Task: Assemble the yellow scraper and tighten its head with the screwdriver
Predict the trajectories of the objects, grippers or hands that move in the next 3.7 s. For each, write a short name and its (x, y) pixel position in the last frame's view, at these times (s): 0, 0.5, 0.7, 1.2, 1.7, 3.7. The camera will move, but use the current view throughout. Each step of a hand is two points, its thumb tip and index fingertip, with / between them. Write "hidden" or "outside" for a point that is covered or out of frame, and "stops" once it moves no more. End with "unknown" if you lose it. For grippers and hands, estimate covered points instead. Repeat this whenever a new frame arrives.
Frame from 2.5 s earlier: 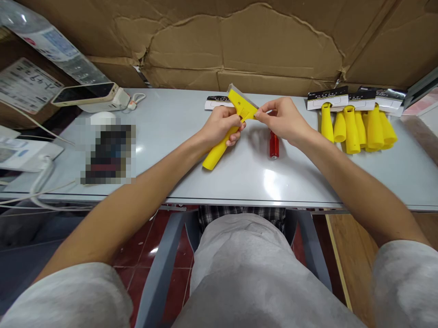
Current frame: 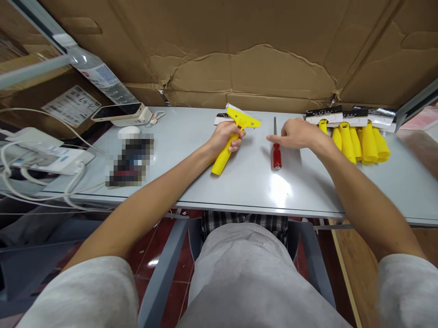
red-handled screwdriver: (276, 148) (293, 108) (307, 95) (317, 108) (317, 108) (286, 91)
right hand: (266, 142)/(286, 141) (300, 114)/(300, 110) (316, 100)/(321, 97) (329, 102)/(334, 104) (324, 101)/(333, 102) (306, 99)/(299, 78)

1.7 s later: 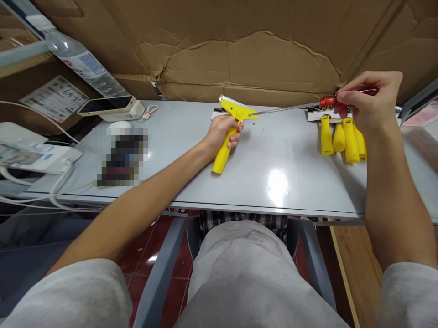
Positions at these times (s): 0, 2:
red-handled screwdriver: (322, 103) (292, 83)
right hand: (330, 95)/(339, 96) (312, 93)/(305, 68)

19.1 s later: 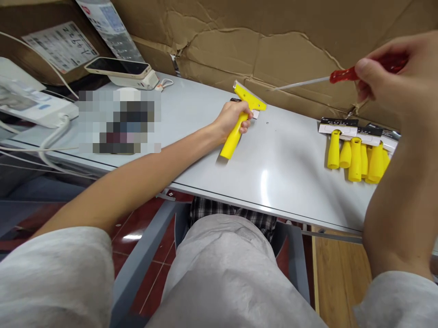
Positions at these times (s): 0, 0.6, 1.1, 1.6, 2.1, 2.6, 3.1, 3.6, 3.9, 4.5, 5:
yellow scraper: (240, 122) (246, 124) (247, 126) (248, 128) (246, 133) (239, 127) (243, 127) (247, 136) (249, 137) stops
red-handled screwdriver: (334, 77) (295, 127) (295, 129) (295, 129) (293, 129) (303, 136) stops
left hand: (256, 110)/(246, 108) (256, 117)/(256, 113) (257, 109)/(258, 116) (265, 115)/(260, 112) (257, 113)/(254, 116) (254, 110)/(248, 112) (259, 107)/(250, 111) (263, 118)/(254, 118) (264, 118)/(254, 119) (265, 120)/(258, 124) (259, 124)/(262, 126)
right hand: (351, 71)/(347, 75) (302, 135)/(305, 122) (299, 139)/(300, 127) (298, 140)/(297, 131) (292, 133)/(295, 126) (269, 121)/(265, 121) (272, 116)/(274, 118) (266, 122)/(268, 124) (266, 122)/(268, 125) (264, 124)/(266, 126) (264, 124)/(270, 128)

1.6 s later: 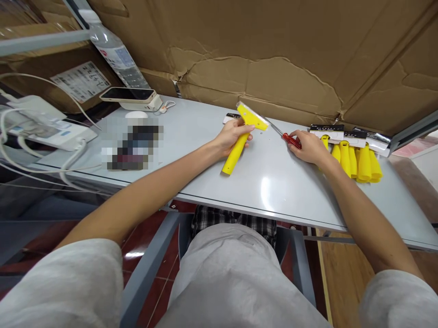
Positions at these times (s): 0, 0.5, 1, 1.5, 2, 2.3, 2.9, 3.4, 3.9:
yellow scraper: (242, 138) (241, 143) (235, 138) (237, 138) (242, 145) (244, 147) stops
red-handled screwdriver: (285, 137) (283, 137) (292, 143) stops
left hand: (257, 126)/(252, 124) (249, 124)/(247, 128) (247, 122)/(242, 124) (251, 120)/(243, 124) (255, 129)/(247, 129) (256, 129)/(247, 131) (257, 130)/(251, 135) (252, 134)/(255, 136) (255, 135)/(255, 137)
right hand: (290, 145)/(289, 137) (284, 140)/(286, 133) (262, 131)/(259, 131) (263, 126)/(265, 128) (258, 133)/(261, 134) (258, 133)/(261, 134) (256, 135)/(259, 135) (256, 135)/(262, 137) (260, 137)/(266, 133)

